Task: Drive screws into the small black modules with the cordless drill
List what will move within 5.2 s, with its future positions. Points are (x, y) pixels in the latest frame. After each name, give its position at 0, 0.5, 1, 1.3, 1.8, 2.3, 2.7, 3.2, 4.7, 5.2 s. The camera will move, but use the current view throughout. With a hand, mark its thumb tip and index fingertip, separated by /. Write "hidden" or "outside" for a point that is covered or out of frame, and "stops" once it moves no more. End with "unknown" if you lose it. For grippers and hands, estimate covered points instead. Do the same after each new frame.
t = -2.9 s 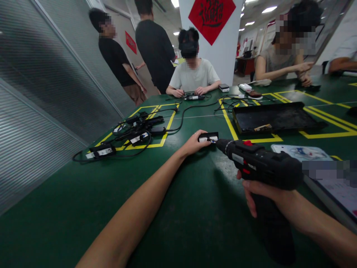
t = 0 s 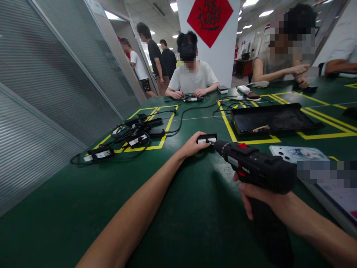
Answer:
right hand: (239, 182)/(235, 183) (239, 183)/(234, 180) (239, 182)/(232, 176) stops

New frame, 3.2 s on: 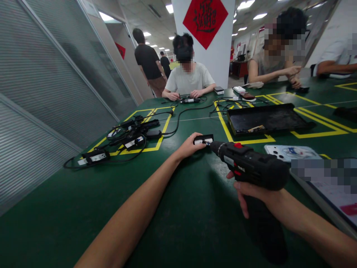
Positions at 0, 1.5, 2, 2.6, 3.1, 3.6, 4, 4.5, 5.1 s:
right hand: (236, 183)/(227, 176) (234, 182)/(229, 174) (234, 182)/(229, 175) (234, 183)/(230, 176) (235, 180)/(230, 176) (234, 182)/(229, 175) (235, 181)/(229, 174) (235, 182)/(230, 177) (234, 181)/(233, 184)

